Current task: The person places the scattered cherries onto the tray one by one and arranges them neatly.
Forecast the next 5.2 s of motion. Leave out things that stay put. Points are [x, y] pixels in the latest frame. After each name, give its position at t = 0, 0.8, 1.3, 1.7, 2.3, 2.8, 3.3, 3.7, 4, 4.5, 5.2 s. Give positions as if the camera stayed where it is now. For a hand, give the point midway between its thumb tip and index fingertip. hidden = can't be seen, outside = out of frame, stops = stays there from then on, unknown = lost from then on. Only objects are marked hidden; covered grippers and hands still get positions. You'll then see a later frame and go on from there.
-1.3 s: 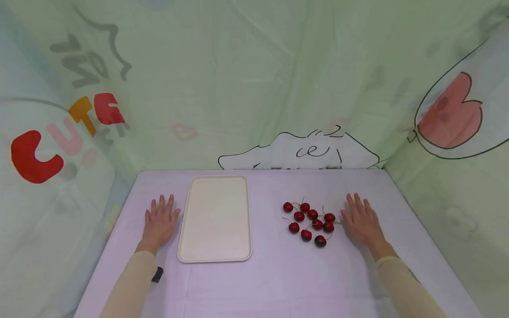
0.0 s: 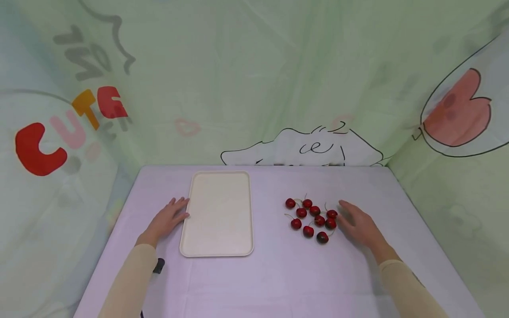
red cherry: [332, 215] [332, 212] [319, 192] [279, 184] [243, 191] [224, 197] [216, 199] [213, 198] [212, 197] [210, 196] [208, 196]
right hand: [349, 209] [343, 212] [330, 192] [290, 184] [253, 190] [235, 197] [228, 198] [225, 197] [223, 196] stops

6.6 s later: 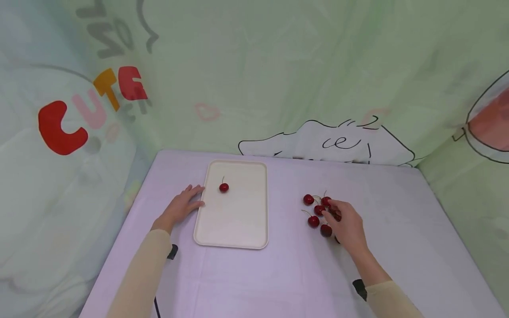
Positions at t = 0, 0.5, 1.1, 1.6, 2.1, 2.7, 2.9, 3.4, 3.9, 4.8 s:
red cherry: [350, 226] [350, 226] [350, 226] [350, 225] [350, 205] [305, 181] [289, 179] [261, 184] [247, 187] [239, 190]
right hand: [338, 207] [368, 221] [365, 226] [361, 225] [361, 205] [317, 181] [300, 178] [272, 182] [259, 187] [253, 188]

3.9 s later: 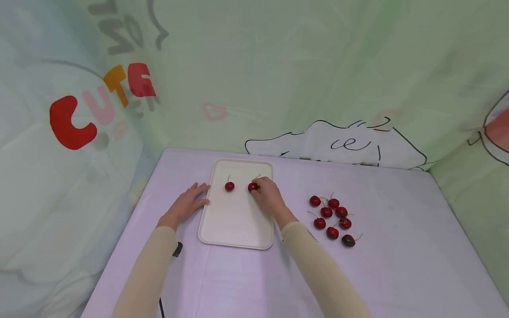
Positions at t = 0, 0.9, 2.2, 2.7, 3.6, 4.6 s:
right hand: [265, 186] [259, 188] [347, 204] [357, 203] [349, 201] [345, 194]

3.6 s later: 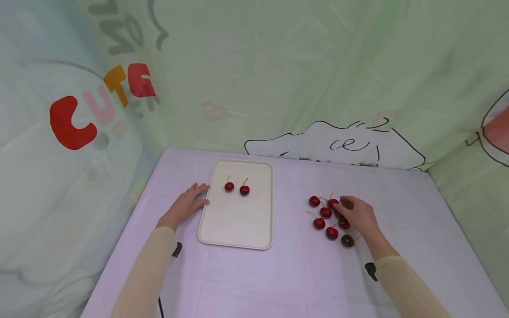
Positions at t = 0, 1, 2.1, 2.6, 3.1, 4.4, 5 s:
red cherry: [332, 203] [332, 195] [296, 185] [276, 184] [259, 188] stops
right hand: [348, 201] [344, 194] [309, 184] [289, 184] [272, 187] [284, 184] [319, 184]

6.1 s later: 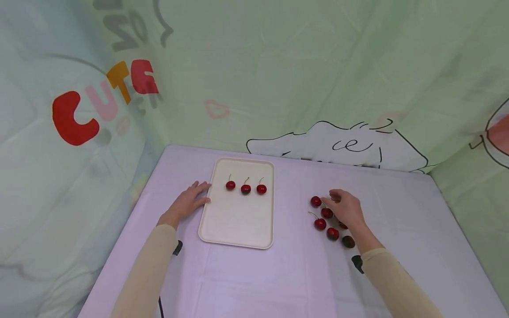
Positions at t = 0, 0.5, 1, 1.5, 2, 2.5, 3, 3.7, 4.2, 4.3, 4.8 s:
red cherry: [316, 201] [316, 202] [314, 198] [303, 191] [279, 189] [249, 196] [226, 205] [222, 209] stops
right hand: [337, 196] [329, 199] [326, 197] [315, 191] [290, 189] [260, 196] [238, 204] [235, 207] [240, 206] [244, 206] [279, 197]

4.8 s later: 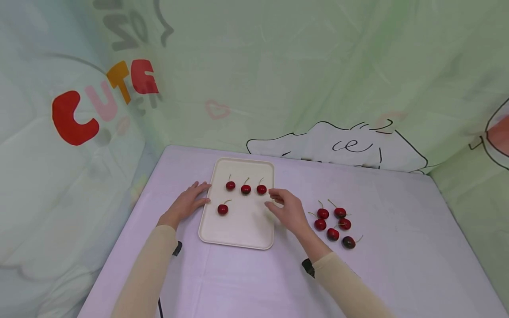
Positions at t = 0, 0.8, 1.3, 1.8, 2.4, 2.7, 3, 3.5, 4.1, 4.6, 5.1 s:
red cherry: [340, 213] [340, 213] [340, 213] [340, 213] [339, 212] [338, 203] [327, 197] [299, 193] [262, 201] [247, 209] [246, 207]
right hand: [279, 198] [339, 196] [356, 202] [352, 208] [351, 211] [350, 203] [339, 195] [310, 191] [273, 201] [257, 209] [257, 206]

